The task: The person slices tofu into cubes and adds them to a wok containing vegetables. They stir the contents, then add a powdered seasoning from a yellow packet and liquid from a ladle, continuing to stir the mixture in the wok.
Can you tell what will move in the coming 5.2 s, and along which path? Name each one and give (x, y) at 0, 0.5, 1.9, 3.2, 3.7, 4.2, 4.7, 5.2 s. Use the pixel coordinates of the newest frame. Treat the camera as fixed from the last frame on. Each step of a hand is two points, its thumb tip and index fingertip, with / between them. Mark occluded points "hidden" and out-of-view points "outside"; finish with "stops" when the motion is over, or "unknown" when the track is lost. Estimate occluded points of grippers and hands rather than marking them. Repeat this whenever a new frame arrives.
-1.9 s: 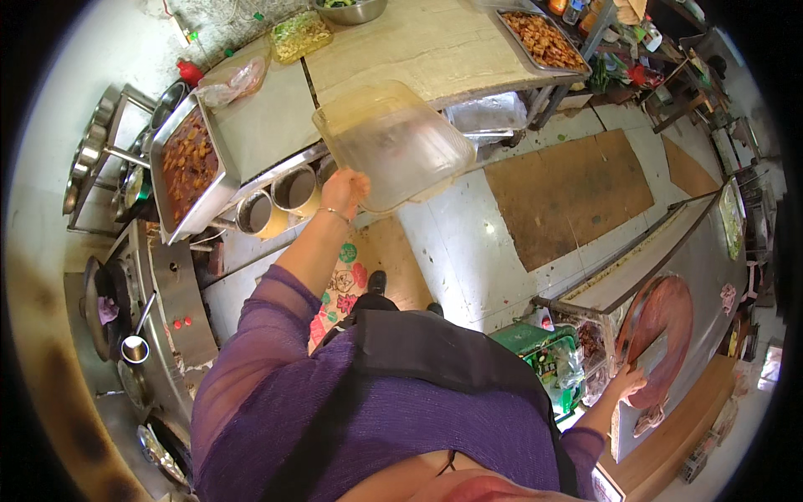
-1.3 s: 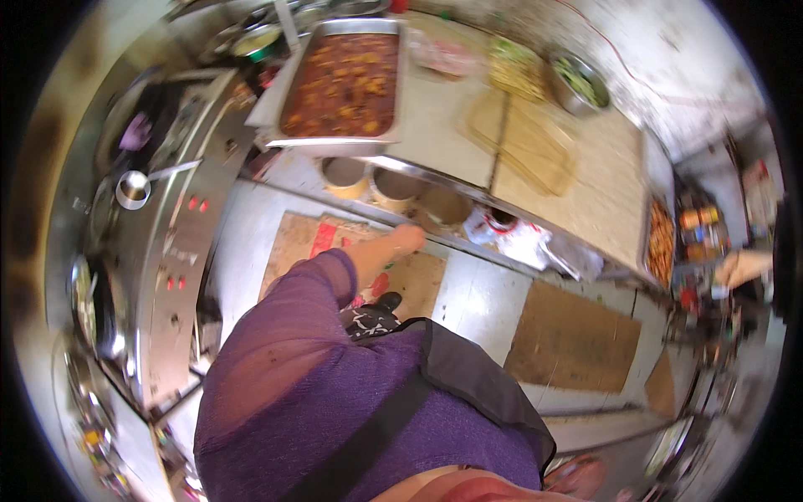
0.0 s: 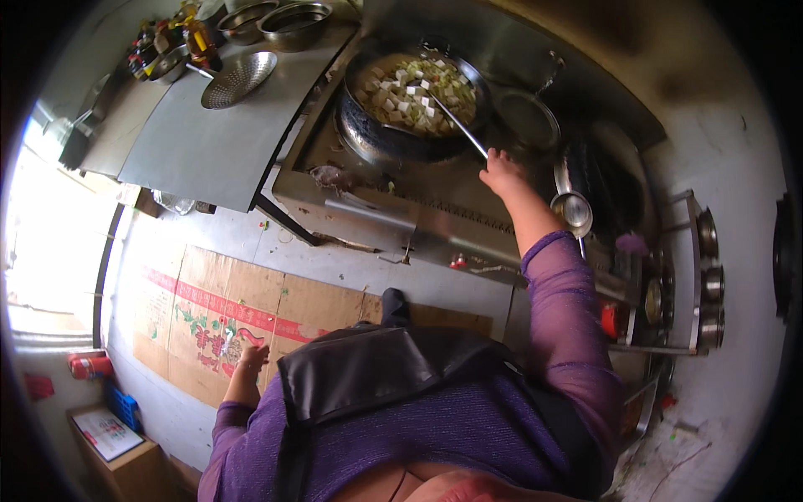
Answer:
long-handled shallow stirring ladle: (454, 119) (483, 112) (485, 111) (453, 122) (474, 125) (489, 156) (466, 134) (436, 96)
left hand: (268, 347)/(269, 352) (273, 343)/(275, 348) (268, 324)/(271, 326) (276, 346)/(278, 346) (274, 313)/(276, 314) (272, 307)/(274, 309) (276, 312)/(280, 312) (277, 331)/(281, 330)
right hand: (486, 172)/(495, 155) (529, 172)/(533, 170) (493, 148)/(496, 147) (464, 135)/(460, 137) (514, 173)/(512, 171) (559, 205)/(558, 192) (477, 174)/(479, 172) (449, 124)/(453, 120)

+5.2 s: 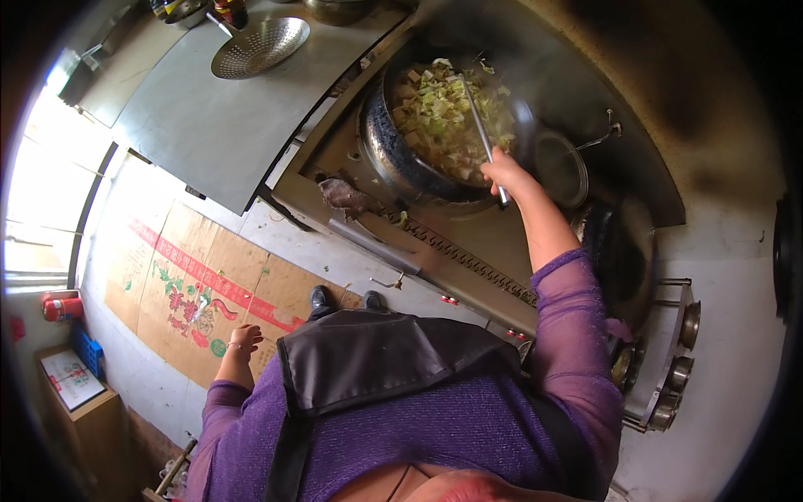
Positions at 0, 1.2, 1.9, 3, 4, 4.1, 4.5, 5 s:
long-handled shallow stirring ladle: (481, 129) (491, 157) (512, 214) (494, 192) hidden hidden hidden hidden
left hand: (254, 327)/(258, 326) (262, 356)/(263, 354) (262, 401)/(264, 400) (440, 325)/(433, 324) outside outside outside outside
right hand: (486, 170)/(491, 165) (522, 235)/(527, 229) (544, 276)/(546, 266) (345, 491)/(338, 487) outside outside outside outside

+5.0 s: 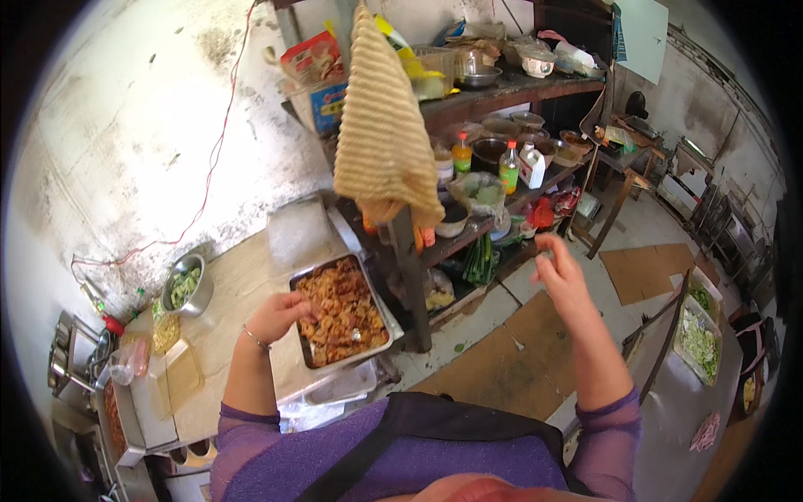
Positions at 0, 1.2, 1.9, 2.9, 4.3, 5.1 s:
yellow and green food packet: (404, 53) (445, 3) (325, 476) outside hidden hidden
left hand: (311, 306)/(316, 313) (402, 360)/(403, 363) (314, 451)/(321, 401) outside unknown
right hand: (541, 259)/(540, 244) outside (408, 447)/(361, 429) (186, 501)/outside unknown

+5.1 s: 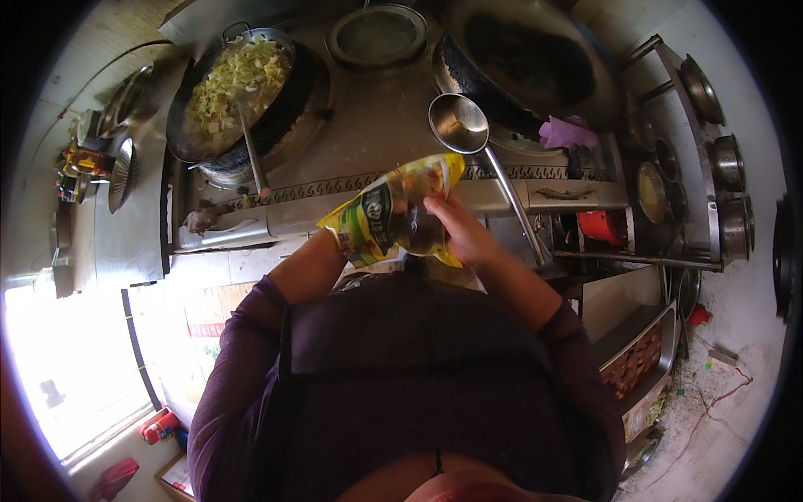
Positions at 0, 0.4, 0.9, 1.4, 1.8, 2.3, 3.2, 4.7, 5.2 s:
yellow and green food packet: (395, 213) (366, 190) (352, 203) (398, 176) (408, 179) (384, 161) (507, 282) (610, 457) (621, 442)
bunch of round translucent starch sheets: hidden hidden hidden hidden (424, 137) (410, 123) (584, 388) (593, 393) (334, 290)
left hand: (411, 203)/(410, 190) (381, 172)/(379, 167) (352, 165)/(361, 168) (376, 133)/(396, 139) (424, 152)/(431, 125) (394, 134)/(404, 100) (570, 386)/(592, 397) (587, 399)/(600, 374) (315, 296)/(322, 269)
right hand: (427, 197)/(421, 183) (400, 169)/(393, 166) (388, 164)/(380, 165) (460, 168)/(441, 169) (461, 174)/(427, 164) (454, 172)/(421, 161) (556, 353)/(550, 321) (597, 478)/(602, 478) (519, 234)/(533, 227)

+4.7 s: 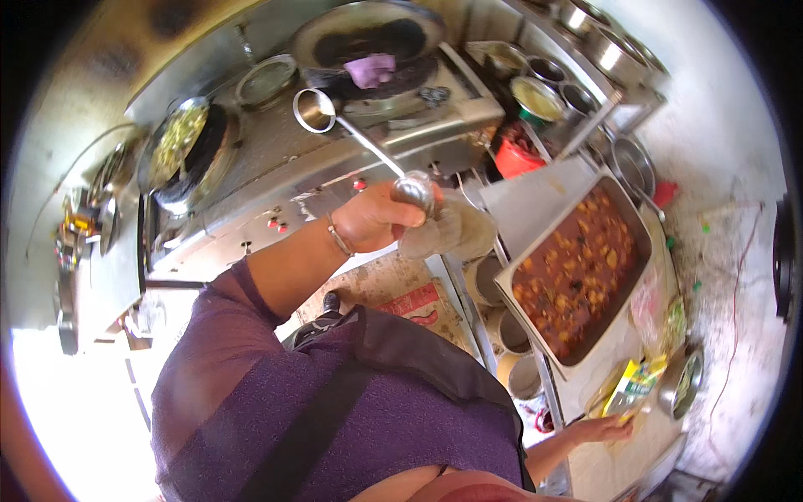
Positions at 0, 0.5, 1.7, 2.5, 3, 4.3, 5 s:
yellow and green food packet: (634, 385) (639, 355) stops
deep steel water ladle: (314, 110) (318, 111) (240, 79) (257, 112) (262, 113) (252, 118) (234, 121)
bunch of round translucent starch sheets: (437, 218) (208, 209) (186, 131) (289, 138) (289, 139) (272, 120) (180, 141)
left hand: (419, 218)/(436, 196) (199, 216)/(203, 200) (179, 140)/(180, 133) (282, 146)/(285, 138) (275, 145)/(278, 145) (267, 103)/(270, 105) (172, 133)/(174, 129)
right hand: (620, 411)/(630, 411) (399, 176)/(412, 167) (279, 99)/(273, 104) (301, 172)/(297, 183) (307, 176)/(300, 187) (306, 185)/(299, 190) (298, 181)/(291, 188)

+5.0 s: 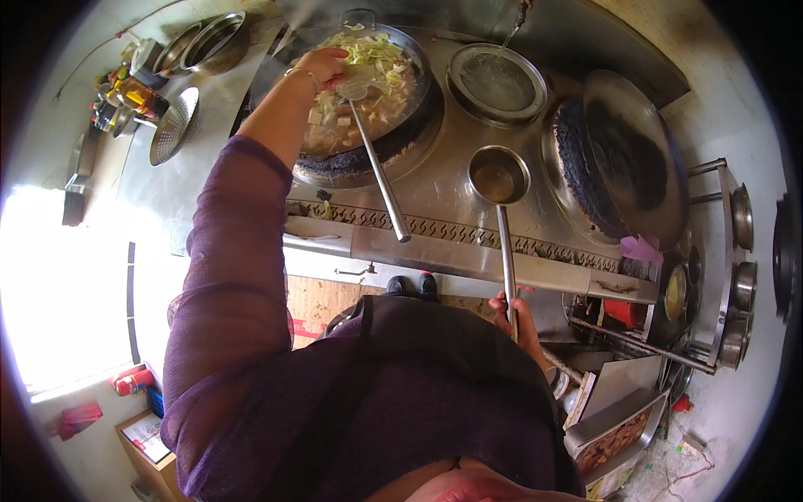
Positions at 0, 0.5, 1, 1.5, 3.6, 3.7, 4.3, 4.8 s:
deep steel water ladle: (498, 174) (505, 176) (538, 181) (555, 181) (518, 174) (520, 175) (563, 217) (553, 245)
bunch of round translucent starch sheets: (351, 83) (318, 106) hidden hidden hidden hidden hidden hidden
left hand: (348, 64)/(349, 57) (302, 94)/(307, 82) (415, 92)/(416, 88) (491, 195)/(496, 173) (280, 64)/(275, 59) (287, 62)/(281, 58) (486, 205)/(496, 199) (562, 261)/(561, 265)
right hand: (516, 301)/(501, 299) (520, 300)/(506, 297) (521, 299)/(508, 299) (518, 303)/(507, 304) (525, 296)/(512, 297) (524, 296)/(512, 298) (511, 290)/(502, 294) (514, 457)/(510, 449)

